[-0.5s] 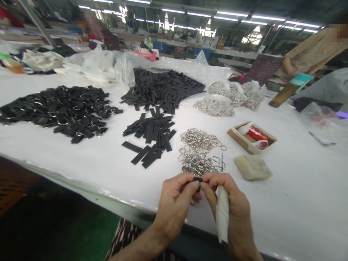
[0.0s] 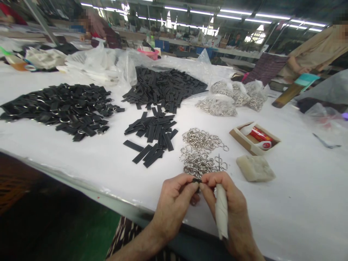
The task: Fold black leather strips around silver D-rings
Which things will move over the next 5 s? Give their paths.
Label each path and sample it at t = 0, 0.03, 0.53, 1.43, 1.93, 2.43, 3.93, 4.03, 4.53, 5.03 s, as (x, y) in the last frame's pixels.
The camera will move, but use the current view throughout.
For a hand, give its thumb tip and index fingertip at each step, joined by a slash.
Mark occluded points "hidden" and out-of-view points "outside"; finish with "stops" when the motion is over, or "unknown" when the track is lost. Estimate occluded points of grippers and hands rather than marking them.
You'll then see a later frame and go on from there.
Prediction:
awl with white wrapped handle: (221, 204) (222, 203) (250, 201) (217, 205) (195, 200) (224, 188) (200, 215) (199, 217) (199, 227) (204, 222)
folded black leather strip with D-ring: (197, 183) (196, 183) (113, 144) hidden hidden hidden hidden hidden hidden hidden
black leather strip: (134, 146) (134, 146) (134, 146) (135, 149) (143, 156) (187, 187) (188, 177) (189, 179) (184, 186) (185, 181)
silver D-ring: hidden hidden hidden hidden hidden (205, 173) (189, 168) (189, 169) (186, 176) (187, 183)
left hand: (198, 183)/(203, 193) (197, 182)/(202, 192) (113, 146)/(114, 143) (131, 152)/(131, 153) (145, 158)/(144, 156) (191, 187)/(190, 186) (189, 183)/(185, 165) (189, 183)/(186, 166) (188, 174)/(183, 174) (187, 178)/(184, 172)
right hand: (203, 186)/(209, 192) (203, 186)/(210, 192) (227, 188)/(226, 178) (211, 189)/(205, 187) (197, 187)/(188, 188) (211, 176)/(210, 174) (197, 197)/(190, 201) (197, 197)/(189, 201) (195, 198)/(188, 210) (196, 197)/(187, 198)

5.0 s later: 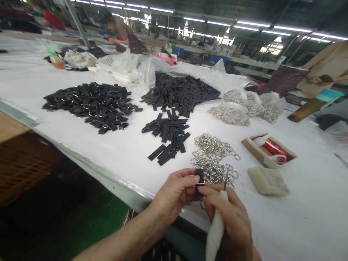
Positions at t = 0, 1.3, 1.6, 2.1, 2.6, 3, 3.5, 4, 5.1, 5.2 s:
awl with white wrapped handle: (217, 223) (223, 197) (225, 200) (226, 196) (223, 197) (221, 196) (220, 196) (221, 195) (301, 217) (304, 217)
left hand: (202, 179)/(198, 173) (203, 183)/(209, 183) (202, 184)/(209, 184) (207, 188)/(213, 186) (204, 184)/(209, 185) (205, 185)/(208, 189) (205, 183)/(207, 190) (206, 184)/(209, 187) (202, 181)/(204, 189) (203, 180)/(205, 189)
right hand: (209, 199)/(201, 197) (206, 184)/(212, 183) (207, 184)/(212, 183) (208, 184)/(214, 185) (207, 182)/(211, 185) (206, 182)/(211, 184) (206, 180)/(210, 184) (206, 180)/(211, 183) (282, 199)/(263, 186) (289, 197)/(270, 189)

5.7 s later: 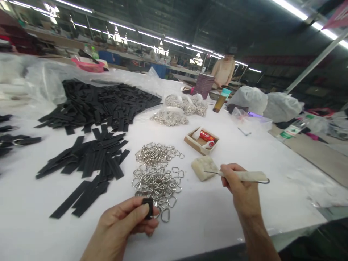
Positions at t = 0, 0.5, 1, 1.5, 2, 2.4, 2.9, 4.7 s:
awl with white wrapped handle: (239, 176) (231, 172) (248, 183) (204, 196) (199, 197) (195, 194) (202, 172) (197, 207)
black leather strip: (147, 208) (152, 209) (153, 210) (153, 212) (153, 214) (154, 216) (154, 221) hidden
left hand: (153, 205)/(154, 210) (161, 205)/(158, 210) (158, 207)/(159, 214) (156, 212)/(159, 215) (156, 213)/(161, 216) (157, 213)/(162, 219) (158, 218)/(162, 231) outside
right hand: (221, 165)/(225, 181) (216, 162)/(219, 174) (223, 169)/(226, 180) (186, 187)/(190, 207) (180, 191)/(185, 207) (177, 189)/(183, 206) (186, 170)/(190, 185) (176, 201)/(177, 194)

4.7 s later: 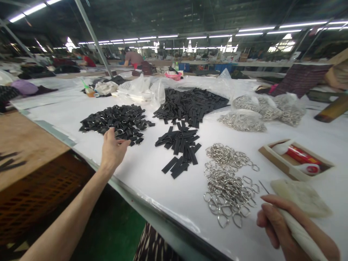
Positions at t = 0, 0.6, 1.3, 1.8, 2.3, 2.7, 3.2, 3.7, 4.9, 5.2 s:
awl with white wrapped handle: (296, 228) (231, 232) (215, 225) (221, 217) (242, 236) (247, 217) (246, 215) (269, 214) (256, 206) (256, 207)
black leather strip: (170, 165) (172, 163) (170, 164) (204, 188) (203, 190) (203, 186) (205, 189) (219, 209) stops
silver D-ring: hidden hidden hidden hidden hidden hidden (237, 202) (234, 199) (228, 201) (227, 201)
left hand: (137, 143)/(131, 133) (170, 168)/(170, 164) (173, 166)/(171, 173) (209, 191)/(209, 199) (208, 193)/(209, 201) (209, 189)/(209, 198) (208, 192)/(210, 201) (220, 212)/(226, 219) (218, 212)/(226, 226) (219, 210)/(226, 219)
right hand: (262, 205)/(259, 199) (229, 216)/(220, 216) (221, 213)/(210, 214) (229, 209)/(218, 210) (243, 225)/(232, 222) (248, 209)/(242, 203) (243, 204)/(238, 201) (242, 194)/(252, 197) (229, 191)/(237, 195) (231, 192)/(237, 194)

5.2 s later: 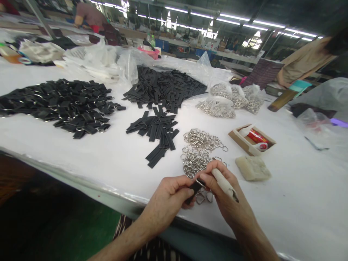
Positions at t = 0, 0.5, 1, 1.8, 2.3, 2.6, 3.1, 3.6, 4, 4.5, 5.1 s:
awl with white wrapped handle: (223, 183) (218, 217) (200, 222) (203, 226) (208, 220) (208, 220) (212, 220) (212, 215) stops
black leather strip: (194, 191) (191, 182) (184, 179) (185, 190) (186, 191) stops
silver D-ring: (200, 182) (191, 181) (184, 181) (187, 194) hidden hidden hidden hidden hidden hidden hidden
left hand: (193, 191)/(198, 199) (195, 184)/(200, 176) (188, 188)/(189, 178) (185, 190)/(191, 207) (191, 203)/(194, 210) (189, 200)/(185, 223) (190, 199)/(180, 222) (193, 202)/(203, 199) (189, 194)/(196, 194) (190, 195)/(197, 196) (191, 196)/(196, 200)
right hand: (203, 174)/(208, 175) (208, 197)/(208, 206) (198, 200)/(187, 208) (193, 200)/(193, 204) (193, 195)/(197, 197) (194, 196)/(199, 196) (196, 196)/(202, 197) (195, 195)/(202, 197) stops

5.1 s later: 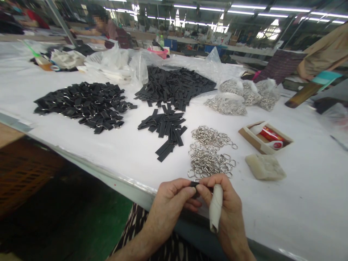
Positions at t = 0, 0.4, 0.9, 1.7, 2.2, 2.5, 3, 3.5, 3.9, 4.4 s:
awl with white wrapped handle: (216, 205) (215, 205) (215, 205) (213, 206) (219, 213) (217, 210) (214, 209) (215, 210) (216, 210) (218, 208)
left hand: (197, 188)/(203, 192) (198, 188)/(203, 193) (198, 187)/(202, 191) (197, 188)/(203, 191) (191, 183)/(192, 187) (192, 184)/(193, 187) (194, 184)/(197, 193) (195, 185)/(198, 197) (196, 186)/(201, 200) (198, 187)/(205, 192)

